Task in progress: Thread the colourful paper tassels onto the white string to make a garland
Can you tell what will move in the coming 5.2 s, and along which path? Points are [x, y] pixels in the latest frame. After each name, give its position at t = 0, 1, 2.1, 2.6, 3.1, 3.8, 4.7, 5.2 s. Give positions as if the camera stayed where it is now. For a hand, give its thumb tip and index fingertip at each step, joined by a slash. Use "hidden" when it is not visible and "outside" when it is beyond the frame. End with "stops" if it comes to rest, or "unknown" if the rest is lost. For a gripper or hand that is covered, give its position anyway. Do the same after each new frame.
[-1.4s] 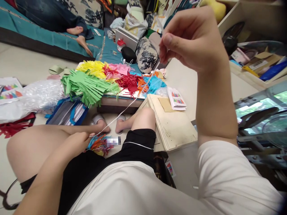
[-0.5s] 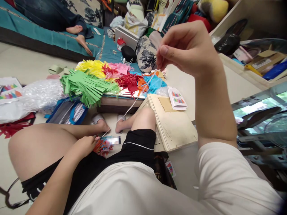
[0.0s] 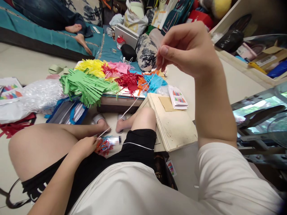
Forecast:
white garland string with threaded tassels: [129, 109] [126, 102] [121, 97] [114, 105] [113, 114] [114, 114] [120, 106] [120, 105]
red paper tassel: [108, 70] [108, 70] [101, 50] [116, 85] [112, 97] [107, 97] [108, 99] [109, 98]
left hand: [101, 138]/[98, 145] [113, 86]/[114, 89] [97, 52]/[96, 47] [115, 88]/[110, 89] [111, 87]/[111, 85] [114, 83]/[110, 85] [116, 87]/[112, 86] [115, 88]/[112, 86]
right hand: [158, 53]/[158, 56] [135, 66]/[138, 73] [125, 74]/[128, 78] [118, 81]/[117, 84] [111, 86]/[112, 90] [113, 81]/[115, 86] [110, 83]/[114, 87] [111, 84]/[115, 87]

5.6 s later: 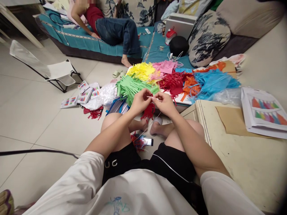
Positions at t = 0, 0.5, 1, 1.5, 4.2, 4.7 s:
white garland string with threaded tassels: [157, 117] [151, 124] [148, 129] [153, 119] [138, 100] [151, 116]
red paper tassel: [149, 110] [149, 111] [153, 115] [145, 112] [136, 141] [137, 139]
left hand: [152, 99]/[151, 97] [153, 102]/[155, 97] [155, 97]/[155, 97] [153, 86]/[148, 90] unknown
right hand: [150, 98]/[154, 100] [156, 98]/[155, 97] [152, 96]/[157, 99] [153, 96]/[152, 98] [139, 129]/[136, 125] [149, 98]/[151, 102]

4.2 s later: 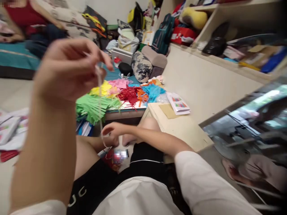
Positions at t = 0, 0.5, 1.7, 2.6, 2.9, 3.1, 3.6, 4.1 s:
white garland string with threaded tassels: [100, 110] [118, 122] [123, 115] [120, 125] [122, 124] stops
pink paper tassel: hidden hidden [103, 70] [111, 121] [113, 120] [111, 122] [113, 122] [114, 121]
right hand: [109, 137]/[104, 135] [112, 106]/[114, 110] [123, 97]/[121, 102] [116, 104]/[117, 107] stops

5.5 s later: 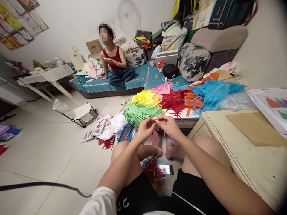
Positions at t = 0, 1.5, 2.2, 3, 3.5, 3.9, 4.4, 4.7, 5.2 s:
white garland string with threaded tassels: [162, 145] [160, 147] [161, 150] [158, 144] [160, 142] [151, 129] [141, 142] [124, 149] [144, 143]
pink paper tassel: [154, 137] [151, 140] [153, 138] [152, 141] [151, 139] [149, 156] hidden hidden hidden
left hand: [158, 123]/[157, 124] [158, 124]/[154, 123] [157, 124]/[156, 122] [149, 116]/[146, 119] [146, 110]/[144, 114] [148, 102]/[143, 103] [127, 88]/[125, 98] [109, 91]/[99, 99] [151, 120]/[148, 112]
right hand: [155, 122]/[156, 120] [155, 124]/[156, 120] [158, 123]/[159, 123] [156, 127]/[156, 127] [155, 131]/[156, 130] [153, 149]/[152, 148] unknown

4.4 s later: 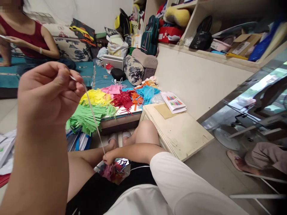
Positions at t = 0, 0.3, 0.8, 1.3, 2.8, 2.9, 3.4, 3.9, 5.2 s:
white garland string with threaded tassels: [95, 118] [75, 129] [99, 133] [110, 127] [118, 125] [117, 126] [110, 140] [109, 143] [110, 145]
yellow paper tassel: hidden hidden hidden [96, 98] [107, 121] [109, 123] [109, 126] [109, 126] [108, 132]
left hand: [73, 66]/[73, 75] [47, 65]/[29, 71] [103, 109]/[99, 103] [102, 103]/[102, 104] [103, 108]/[98, 111] [105, 110]/[103, 113] [109, 114]/[102, 115] [109, 115]/[107, 116] [109, 115]/[107, 116]

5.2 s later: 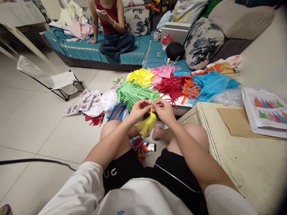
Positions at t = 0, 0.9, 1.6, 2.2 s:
white garland string with threaded tassels: [146, 137] [145, 137] [148, 133] [150, 126]
left hand: [154, 106]/[150, 105] [154, 110]/[151, 106] [153, 106]/[151, 107] [147, 99]/[143, 103]
right hand: [150, 102]/[154, 106] [151, 106]/[153, 107] [149, 106]/[153, 108] [148, 109]/[149, 111]

